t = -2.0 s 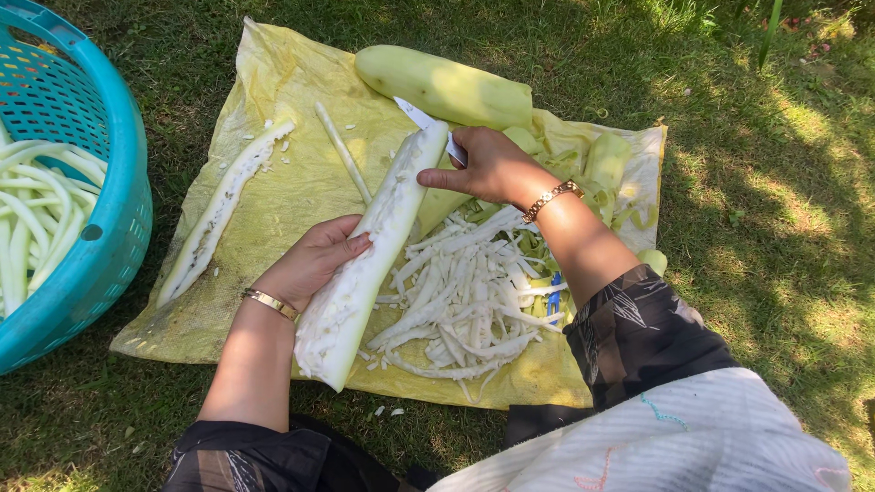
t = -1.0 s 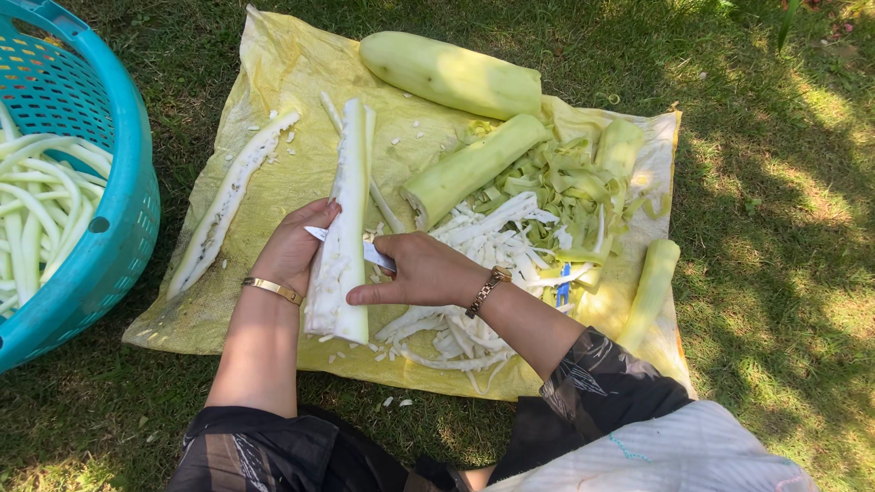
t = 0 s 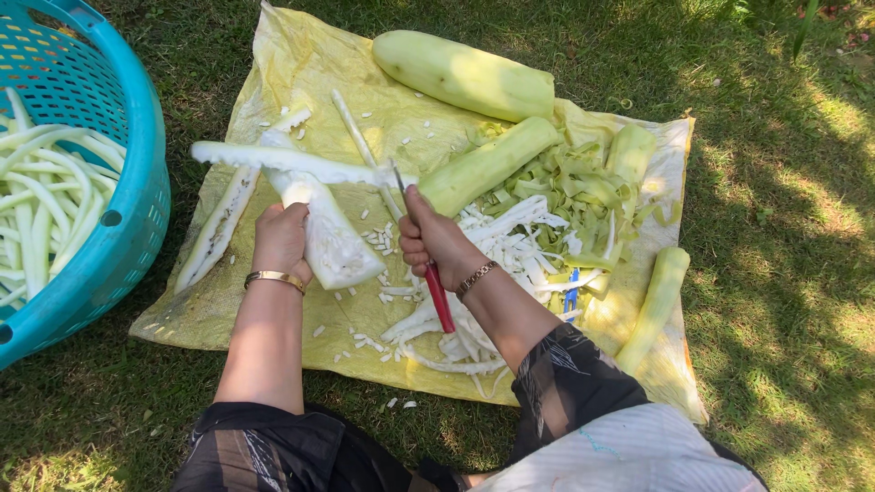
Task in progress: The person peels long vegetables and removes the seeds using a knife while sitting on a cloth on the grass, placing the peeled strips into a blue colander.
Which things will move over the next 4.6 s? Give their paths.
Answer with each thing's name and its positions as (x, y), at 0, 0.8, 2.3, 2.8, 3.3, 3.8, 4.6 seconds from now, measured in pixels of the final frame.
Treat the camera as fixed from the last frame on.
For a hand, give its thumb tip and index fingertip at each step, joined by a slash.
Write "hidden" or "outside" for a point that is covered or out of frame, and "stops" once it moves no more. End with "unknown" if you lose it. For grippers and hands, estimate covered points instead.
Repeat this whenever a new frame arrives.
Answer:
red-handled knife: (418, 239) (473, 114) (381, 267) (356, 289) (452, 181) (471, 123) (441, 188)
long peeled gourd wedge: (317, 216) (375, 232) (358, 213) (328, 204) (341, 215) (362, 234) (370, 239)
ragged white gourd strip: (294, 163) (407, 182) stops
left hand: (308, 201)/(313, 199) (367, 223)/(384, 209) (351, 210)/(363, 192) (319, 204)/(321, 199) (335, 197)/(371, 190) (359, 220)/(395, 216) (362, 226)/(385, 210)
right hand: (396, 186)/(414, 233) (429, 134)/(467, 122) (353, 305)/(395, 283) (341, 306)/(367, 308) (425, 159)/(438, 179) (428, 144)/(471, 142) (405, 216)/(451, 209)

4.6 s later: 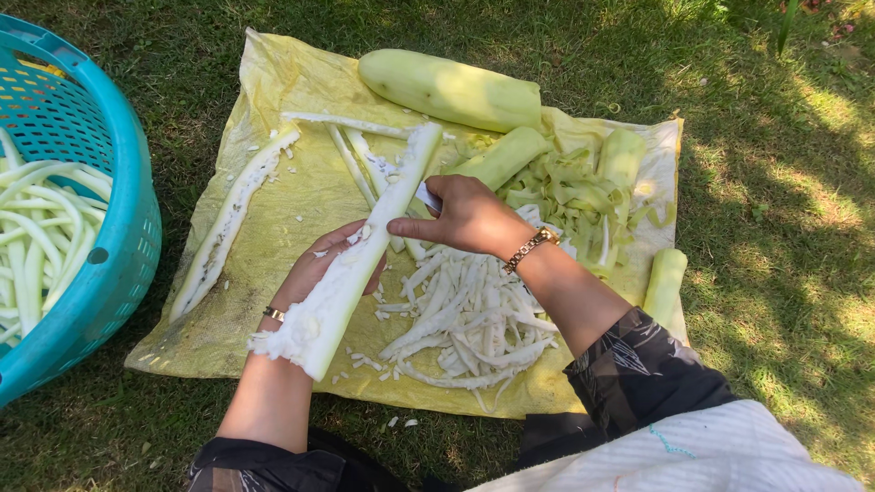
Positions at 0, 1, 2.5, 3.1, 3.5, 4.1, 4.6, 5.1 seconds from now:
red-handled knife: (429, 200) (344, 308) (430, 188) (380, 232) (429, 174) (398, 238) (427, 207) (419, 213)
long peeled gourd wedge: (362, 253) (314, 221) (397, 226) (416, 228) (395, 253) (373, 271) (395, 226) (396, 233)
left hand: (353, 240)/(377, 223) (309, 208)/(338, 198) (395, 242)/(397, 208) (409, 244)/(409, 200) (410, 242)/(408, 219) (381, 225)/(397, 245) (391, 247)/(407, 248) (385, 254)/(404, 246)
right hand: (394, 229)/(441, 219) (303, 348)/(369, 335) (392, 261)/(439, 202) (400, 258)/(412, 245) (449, 191)/(456, 231) (382, 250)/(406, 252) (399, 240)/(444, 235) (397, 270)/(422, 230)

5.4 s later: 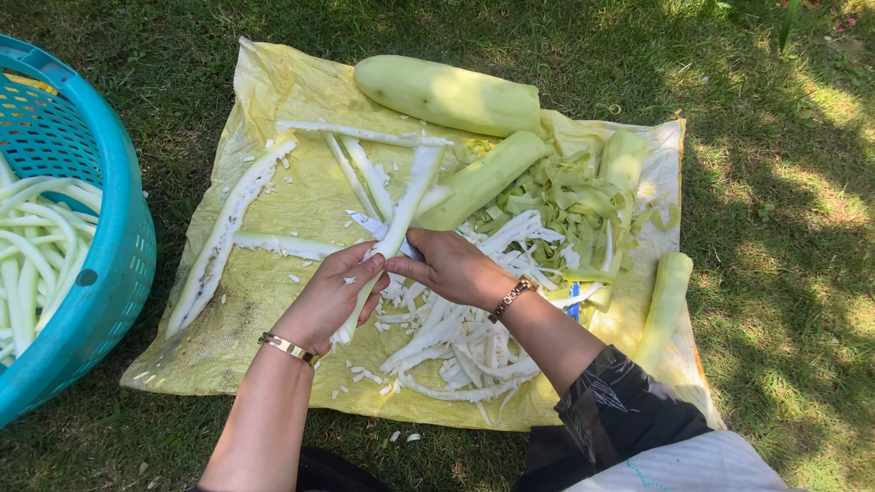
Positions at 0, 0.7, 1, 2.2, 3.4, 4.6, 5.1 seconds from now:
red-handled knife: (406, 247) (365, 274) (349, 296) hidden (313, 222) (478, 234) (477, 205)
long peeled gourd wedge: (391, 243) (360, 228) (321, 238) (305, 212) hidden hidden hidden
peeled gourd half: (481, 182) (481, 182) (481, 182) (481, 182) (481, 182) (484, 175) (466, 128)
left hand: (382, 257)/(399, 260) (358, 231)/(370, 240) (314, 222)/(325, 227) (314, 212)/(326, 193) (271, 194)/(240, 185) (453, 224)/(443, 175) (459, 211)/(435, 182)
right hand: (387, 270)/(403, 258) (336, 354)/(374, 291) (312, 341)/(343, 286) (326, 337)/(347, 359) (316, 234)/(318, 223) (473, 200)/(471, 209) (447, 186)/(459, 157)

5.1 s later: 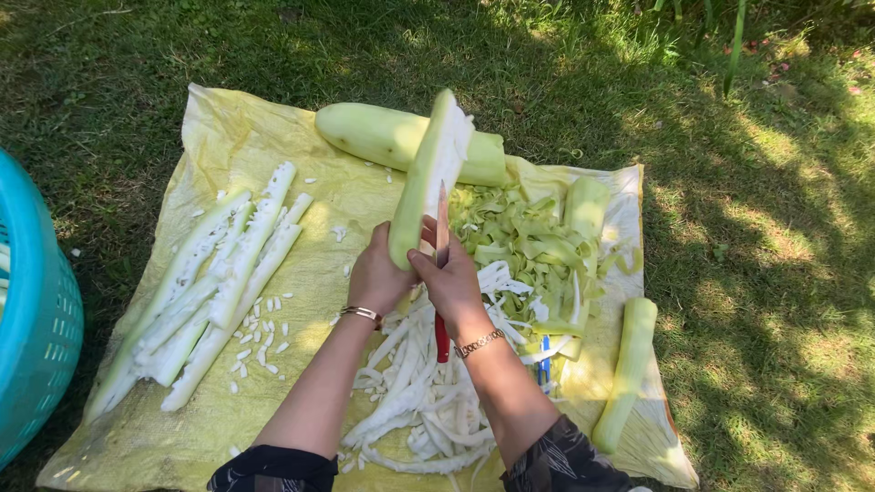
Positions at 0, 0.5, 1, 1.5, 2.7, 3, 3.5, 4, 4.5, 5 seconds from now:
red-handled knife: (442, 267) (471, 318) (441, 182) (422, 197) (364, 333) (356, 354) (369, 361) (355, 303) (391, 237) (395, 205)
peeled gourd half: (431, 178) (319, 259) (362, 272) (375, 273) (312, 253) (268, 252) (264, 277) (279, 263) (245, 263) (313, 252)
green-edged gourd strip: hidden hidden hidden hidden (297, 238) (267, 258) (264, 278) (245, 279) (379, 199) (337, 222)
left hand: (424, 269)/(398, 236) (334, 330)/(329, 291) (353, 352)/(351, 303) (349, 344)/(344, 300) (309, 320)/(305, 281) (281, 308)/(274, 277) (292, 312)/(278, 284) (306, 306)/(279, 280) (266, 301)/(235, 278) (298, 316)/(294, 282)
right hand: (408, 248)/(422, 214) (481, 288)/(470, 286) (403, 188)/(436, 192) (371, 256)/(439, 220) (330, 375)/(378, 344) (317, 431)/(368, 364) (331, 375)/(383, 376) (319, 332)/(360, 309) (366, 261)/(393, 262) (379, 212)/(391, 230)

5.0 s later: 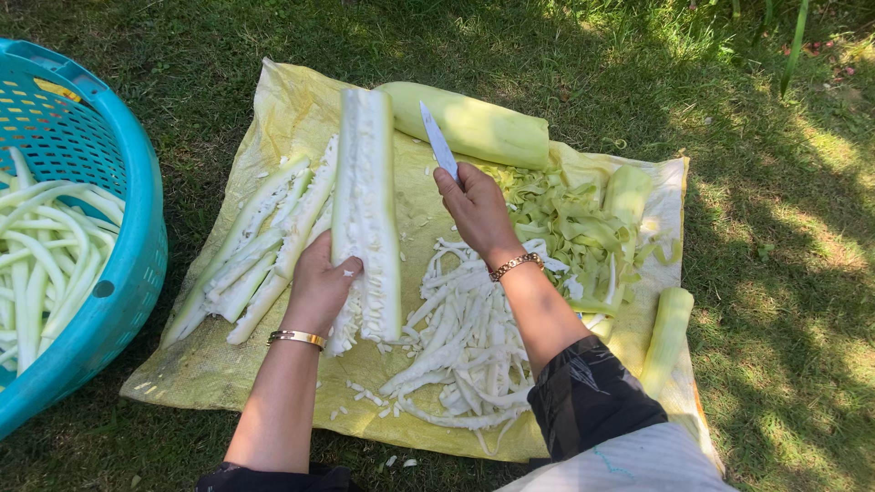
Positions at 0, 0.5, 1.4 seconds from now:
red-handled knife: (450, 169) (490, 141) (442, 240)
peeled gourd half: (366, 216) (413, 240) (401, 239)
green-edged gourd strip: (394, 186) (357, 205) (357, 205)
left hand: (358, 263)/(355, 234) (388, 287)/(396, 252) (388, 276)/(391, 250)
right hand: (436, 174)/(444, 193) (450, 190)/(493, 158) (409, 273)/(451, 257)

